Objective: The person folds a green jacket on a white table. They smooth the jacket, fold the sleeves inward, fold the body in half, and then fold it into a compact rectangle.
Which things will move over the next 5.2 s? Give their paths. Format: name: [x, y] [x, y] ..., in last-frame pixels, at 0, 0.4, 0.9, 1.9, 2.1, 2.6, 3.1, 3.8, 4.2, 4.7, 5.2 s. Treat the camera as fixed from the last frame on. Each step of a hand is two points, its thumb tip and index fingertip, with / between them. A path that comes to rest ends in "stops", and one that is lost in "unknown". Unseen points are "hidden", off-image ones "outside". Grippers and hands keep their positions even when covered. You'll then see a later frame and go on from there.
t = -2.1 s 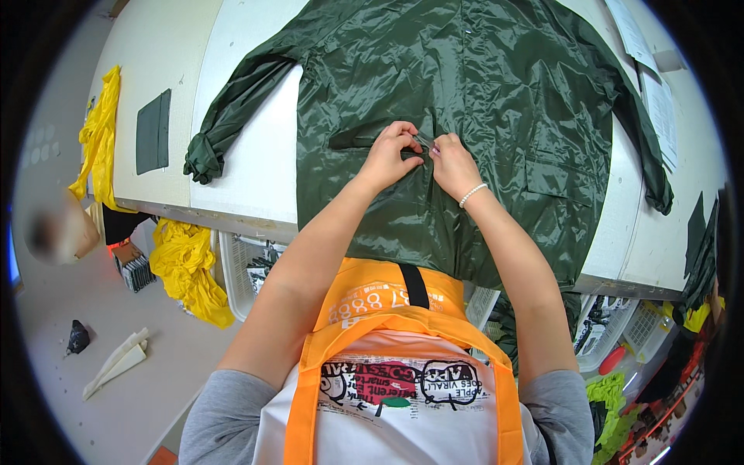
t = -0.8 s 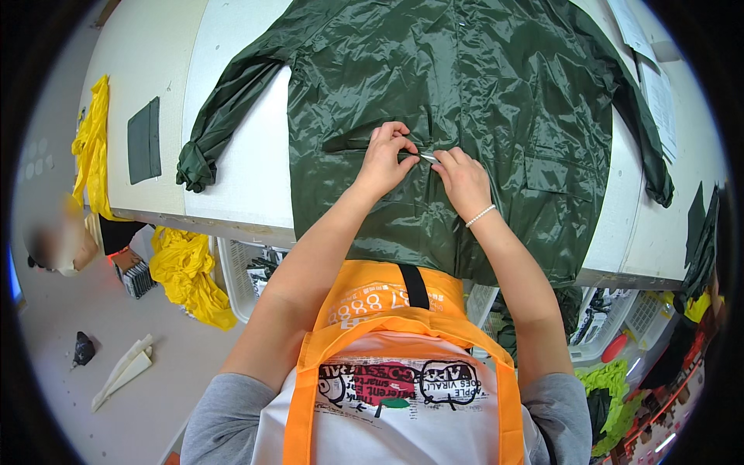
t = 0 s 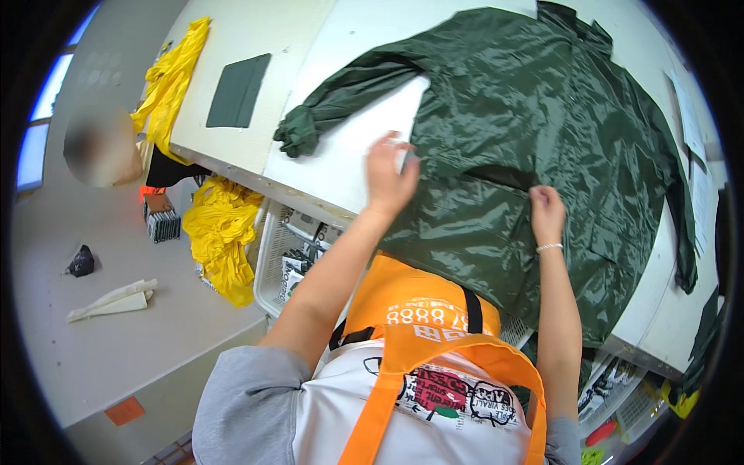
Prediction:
small thread snips: [539, 195] [504, 170] [437, 172] [443, 184] [441, 179] [459, 176] [443, 194] [441, 194] [436, 190] [423, 185] [426, 187]
left hand: [408, 161]/[400, 147] [308, 144]/[296, 140] [362, 194]/[356, 164] [409, 182]/[415, 172] [412, 186]/[411, 179] [406, 196]/[406, 191] [399, 185]/[400, 180] [396, 186]/[400, 178] [399, 186]/[401, 180] [403, 189]/[404, 185] [402, 190]/[402, 185]
right hand: [532, 189]/[536, 190] [485, 163]/[487, 158] [413, 174]/[416, 175] [425, 177]/[429, 172] [424, 175]/[429, 170] [434, 176]/[438, 177] [426, 195]/[436, 188] [419, 194]/[426, 192] [418, 196]/[428, 181] stops

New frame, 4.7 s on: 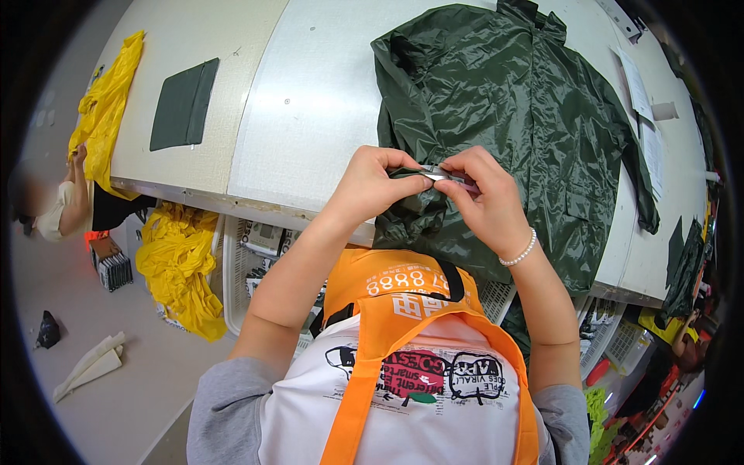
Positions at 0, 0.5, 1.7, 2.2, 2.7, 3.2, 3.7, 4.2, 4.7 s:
small thread snips: [451, 178] [452, 180] [522, 153] [501, 189] [471, 215] [483, 193] [547, 162] [476, 199] [454, 187]
left hand: [422, 184]/[419, 180] [421, 185]/[418, 180] [352, 144]/[343, 138] [356, 165]/[354, 160] [392, 180]/[396, 169] [438, 189]/[436, 182] [441, 175]/[440, 166] [413, 174]/[420, 166] [402, 181]/[400, 177]
right hand: [441, 185]/[449, 171] [443, 185]/[450, 170] [504, 144]/[509, 139] [482, 179]/[494, 178] [430, 206]/[442, 187] [478, 185]/[485, 176] [519, 158]/[513, 167] [450, 191]/[458, 171] [434, 192]/[447, 182]

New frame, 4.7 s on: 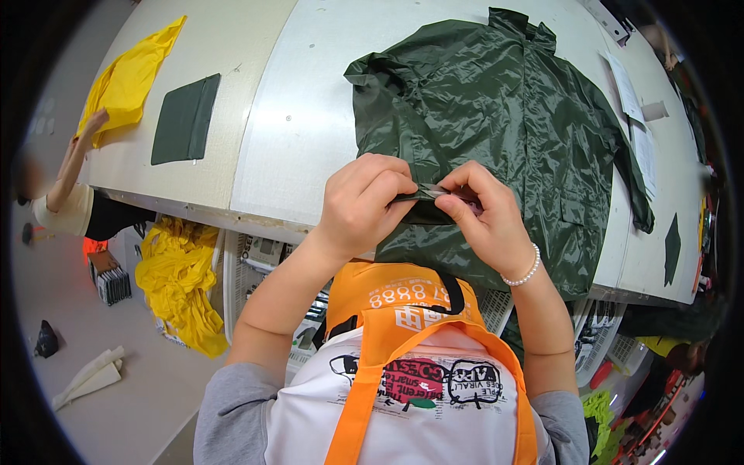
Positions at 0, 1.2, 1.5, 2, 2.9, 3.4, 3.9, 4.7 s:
dark green rain jacket: [509, 151] [517, 170] [513, 173] [517, 168] [544, 172] [555, 174] stops
small thread snips: [456, 196] [586, 222] [593, 184] [606, 219] [632, 265] [638, 241] stops
left hand: [406, 192]/[406, 188] [504, 264]/[508, 231] [500, 265]/[505, 233] [493, 266]/[495, 232] [614, 241]/[606, 217] [627, 237]/[624, 237] stops
right hand: [438, 202]/[449, 192] [588, 220]/[589, 209] [585, 186]/[587, 186] [605, 213]/[605, 212] [624, 258]/[629, 250] [630, 240]/[630, 236] [631, 241]/[635, 237] [638, 246]/[638, 242]

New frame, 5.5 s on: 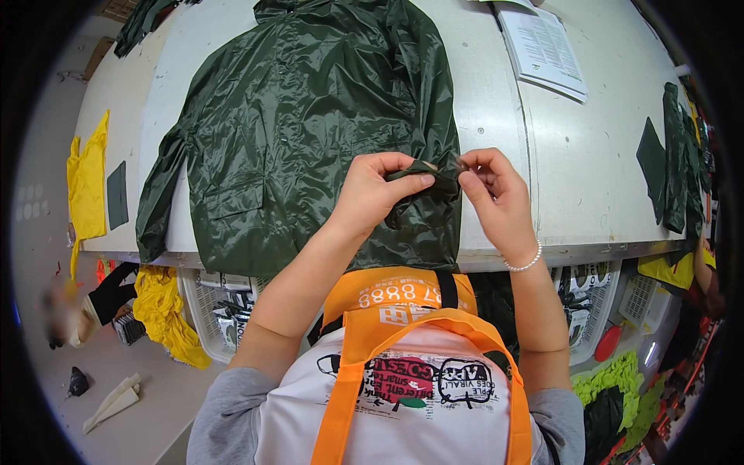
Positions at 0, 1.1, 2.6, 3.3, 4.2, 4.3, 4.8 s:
small thread snips: [474, 171] [462, 186] [472, 188] [462, 176] [440, 203] [474, 184] [480, 179]
left hand: [428, 182]/[428, 176] [427, 181]/[431, 173] [433, 195]/[434, 181] [433, 175]/[433, 173] [419, 143]/[409, 116] [412, 167]/[395, 122] [424, 183]/[425, 171]
right hand: [453, 182]/[459, 168] [451, 190]/[456, 178] [447, 187]/[450, 187] [454, 184]/[462, 171] [424, 201]/[434, 185] [438, 182]/[451, 172] [464, 191]/[473, 171]

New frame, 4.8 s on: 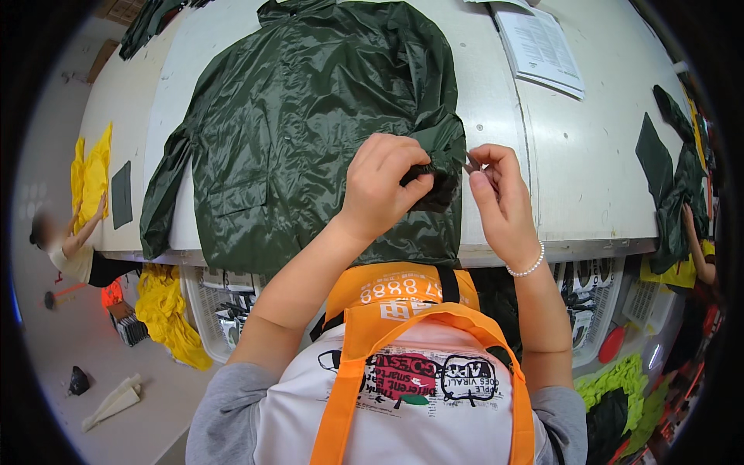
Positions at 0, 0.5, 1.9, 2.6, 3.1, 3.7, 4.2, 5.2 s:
dark green rain jacket: [309, 139] [314, 138] [314, 134] [316, 135] [326, 136] [330, 143] [332, 147] [304, 127]
small thread snips: [478, 167] [475, 179] [531, 174] [517, 226] [517, 216] [499, 192] [486, 222] [418, 179]
left hand: [423, 173]/[423, 159] [430, 177]/[432, 167] [395, 156]/[385, 148] [410, 157]/[412, 154] [444, 188]/[442, 182] [450, 205]/[452, 203] [450, 212]/[452, 213] [281, 181]/[260, 156]
right hand: [462, 180]/[470, 160] [465, 183]/[473, 165] [520, 161]/[525, 164] [480, 218]/[491, 212] [478, 216]/[490, 202] [487, 211]/[491, 194] [478, 230]/[482, 218] [428, 177]/[415, 146]

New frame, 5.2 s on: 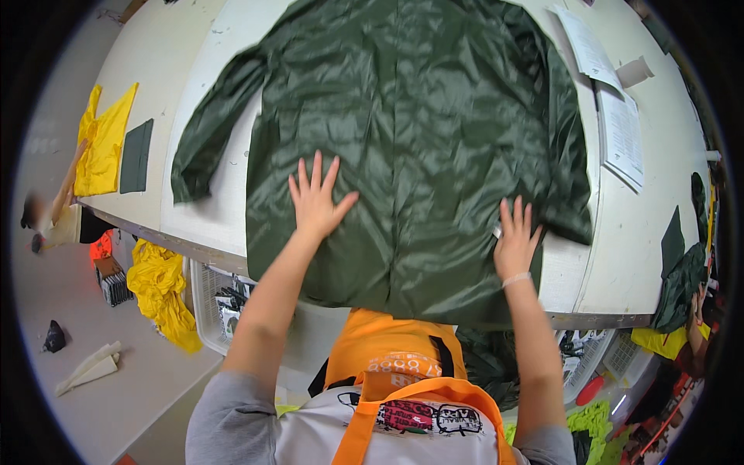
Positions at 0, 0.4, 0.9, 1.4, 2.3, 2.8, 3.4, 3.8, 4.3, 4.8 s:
dark green rain jacket: [401, 145] [396, 135] [389, 175] [398, 186] [380, 204] [387, 216] [383, 235] [393, 215] [411, 167] [429, 177]
small thread snips: [499, 232] [481, 158] [442, 240] [443, 306] [388, 340] [400, 349] [401, 361] [396, 354] [483, 302] [636, 270]
left hand: [354, 197]/[336, 161] [371, 126]/[355, 92] [355, 197]/[350, 170] [400, 292]/[407, 278] [350, 292]/[351, 285] [374, 306]/[375, 301] [359, 302]/[356, 295] [361, 291]/[364, 289] [410, 265]/[401, 244] [416, 279]/[415, 238]
right hand: [506, 232]/[505, 201] [498, 164]/[492, 134] [448, 244]/[447, 224] [433, 291]/[434, 293] [397, 314]/[406, 297] [407, 312]/[413, 298] [393, 295]/[403, 267] [393, 299]/[410, 274] [485, 298]/[483, 286] [621, 263]/[621, 258]

